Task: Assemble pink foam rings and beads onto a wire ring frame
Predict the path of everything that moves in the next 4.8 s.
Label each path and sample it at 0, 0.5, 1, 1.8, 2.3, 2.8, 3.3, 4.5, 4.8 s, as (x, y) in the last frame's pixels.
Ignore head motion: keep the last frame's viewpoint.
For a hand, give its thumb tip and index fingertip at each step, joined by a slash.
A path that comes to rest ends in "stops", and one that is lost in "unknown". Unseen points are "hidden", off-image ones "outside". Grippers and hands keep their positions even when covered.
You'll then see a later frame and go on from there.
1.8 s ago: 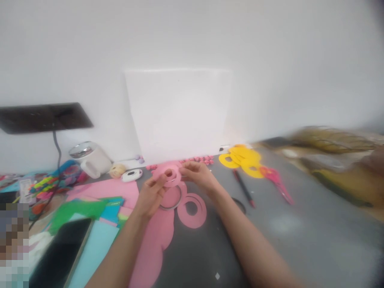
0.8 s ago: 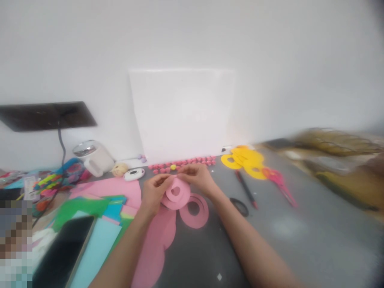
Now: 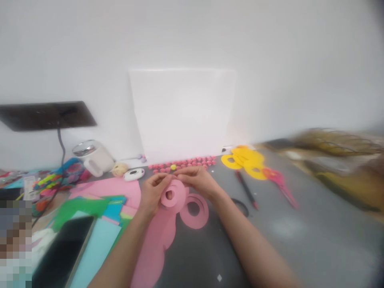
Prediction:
pink spiral cutout: (172, 193) (173, 194) (174, 192) (174, 192) (173, 192) (175, 193) (176, 194) (180, 220) (180, 222)
left hand: (172, 177)/(170, 178) (173, 177)/(171, 179) (173, 176)/(171, 178) (173, 177)/(172, 179) (172, 177)/(171, 179) (172, 177)/(172, 178) (173, 178)/(173, 179) (180, 187)/(178, 196) (183, 191)/(181, 198)
right hand: (179, 178)/(174, 175) (179, 177)/(174, 176) (179, 174)/(173, 176) (178, 175)/(174, 177) (179, 180)/(176, 172) (180, 177)/(177, 170) (178, 178)/(177, 169) (176, 202)/(180, 187) (176, 210)/(178, 188)

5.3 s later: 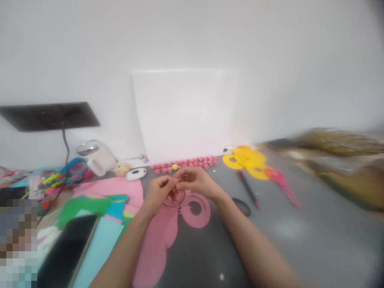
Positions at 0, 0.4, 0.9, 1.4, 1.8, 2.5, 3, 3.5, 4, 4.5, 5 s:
pink spiral cutout: (177, 192) (180, 190) (176, 190) (176, 191) (176, 189) (177, 189) (175, 189) (177, 183) (177, 188) stops
left hand: (178, 178)/(177, 189) (176, 177)/(178, 179) (174, 176)/(175, 181) (174, 177)/(175, 183) (173, 176)/(174, 180) (173, 176)/(175, 178) (172, 175)/(171, 173) (172, 174)/(172, 168) (175, 180)/(175, 172) (174, 178)/(174, 180) (173, 177)/(172, 179)
right hand: (178, 187)/(174, 182) (179, 176)/(178, 173) (182, 175)/(181, 171) (182, 175)/(185, 176) (183, 174)/(182, 171) (185, 171)/(187, 171) (186, 170)/(187, 169) (187, 168)/(186, 166) (188, 168)/(186, 164) (185, 171)/(186, 170) (185, 170)/(186, 168)

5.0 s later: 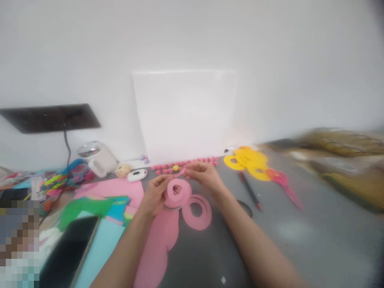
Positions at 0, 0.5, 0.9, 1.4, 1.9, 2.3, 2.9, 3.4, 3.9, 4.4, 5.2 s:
pink spiral cutout: (178, 190) (180, 189) (180, 189) (181, 187) (180, 189) (182, 186) (185, 186) stops
left hand: (173, 178)/(173, 180) (174, 178)/(174, 179) (175, 178)/(176, 178) (175, 178)/(176, 180) (178, 179)/(179, 182) (176, 177)/(177, 175) (178, 180)/(179, 175) (177, 180)/(179, 174) (179, 180)/(179, 177) stops

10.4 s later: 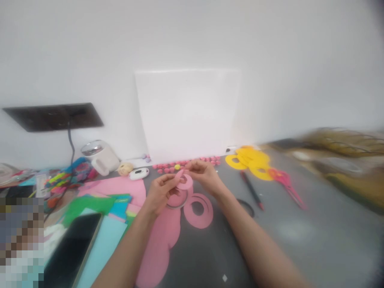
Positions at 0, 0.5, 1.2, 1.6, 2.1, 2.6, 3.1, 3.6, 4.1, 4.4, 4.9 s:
right hand: (186, 173)/(186, 170) (185, 175)/(187, 172) (184, 176)/(187, 173) (184, 178)/(187, 175) (185, 175)/(184, 172) (184, 176)/(185, 175) (183, 178)/(186, 175) (184, 175)/(182, 173) (184, 180)/(185, 177) (184, 178)/(187, 175) (185, 173)/(185, 179)

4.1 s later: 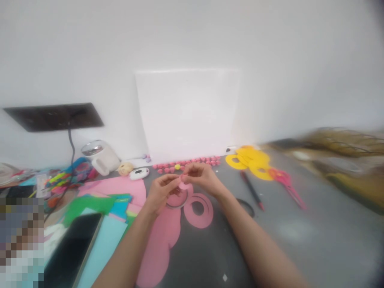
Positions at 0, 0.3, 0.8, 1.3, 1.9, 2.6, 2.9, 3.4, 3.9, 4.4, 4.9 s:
pink spiral cutout: (184, 181) (184, 179) (183, 178) (181, 177) (181, 177) (181, 176) (181, 176) (182, 176) (182, 176) (179, 176) (179, 175)

